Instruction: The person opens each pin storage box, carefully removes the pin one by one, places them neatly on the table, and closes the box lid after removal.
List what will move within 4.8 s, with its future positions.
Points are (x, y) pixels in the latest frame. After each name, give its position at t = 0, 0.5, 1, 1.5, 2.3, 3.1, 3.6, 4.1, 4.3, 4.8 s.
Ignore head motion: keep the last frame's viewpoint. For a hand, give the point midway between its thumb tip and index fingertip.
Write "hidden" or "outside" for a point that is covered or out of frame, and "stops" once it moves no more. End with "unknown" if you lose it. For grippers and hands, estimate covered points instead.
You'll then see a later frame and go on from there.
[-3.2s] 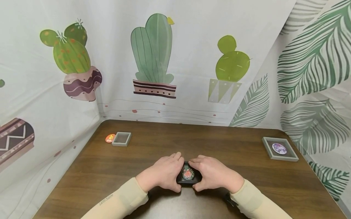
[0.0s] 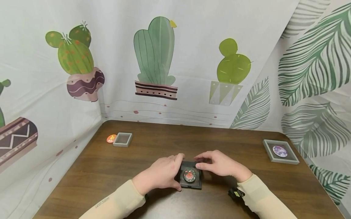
black hinged pin storage box: (191, 176) (191, 174) (191, 173) (191, 171) (190, 170) (188, 166) stops
left hand: (179, 174) (181, 169) (181, 168) (181, 168) (181, 168) (179, 164) stops
right hand: (192, 161) (193, 158) (193, 156) (193, 153) (190, 155) (191, 160) stops

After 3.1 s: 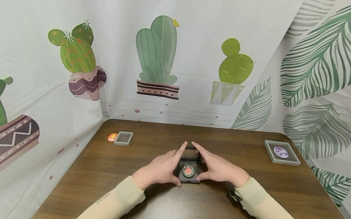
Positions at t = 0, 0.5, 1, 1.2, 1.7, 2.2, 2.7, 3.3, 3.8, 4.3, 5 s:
left hand: (180, 164) (180, 164) (180, 164) (180, 164) (179, 165) (177, 161) (181, 169) (181, 172) stops

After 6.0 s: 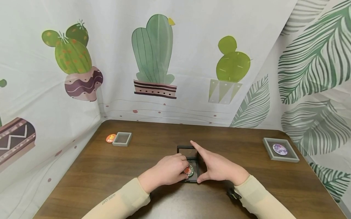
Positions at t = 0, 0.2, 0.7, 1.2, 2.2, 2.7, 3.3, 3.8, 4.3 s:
round green pin with red center: (188, 171) (187, 170) (186, 171) (185, 170) (174, 168) (167, 160) (156, 150) (148, 144) (141, 141)
left hand: (182, 173) (182, 172) (180, 171) (180, 171) (170, 169) (161, 162) (152, 152) (143, 146) (137, 143)

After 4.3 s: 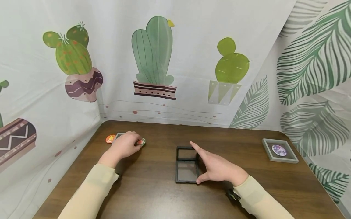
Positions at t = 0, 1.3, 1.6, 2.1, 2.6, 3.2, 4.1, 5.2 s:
left hand: (137, 143) (133, 143) (133, 143) (133, 143) (134, 143) (140, 139) (161, 140) (177, 154)

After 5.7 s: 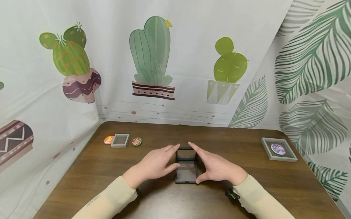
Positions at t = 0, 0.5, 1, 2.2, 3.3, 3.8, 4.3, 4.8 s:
left hand: (176, 154) (175, 154) (175, 154) (175, 170) (173, 176) (173, 178) (177, 172) (178, 169)

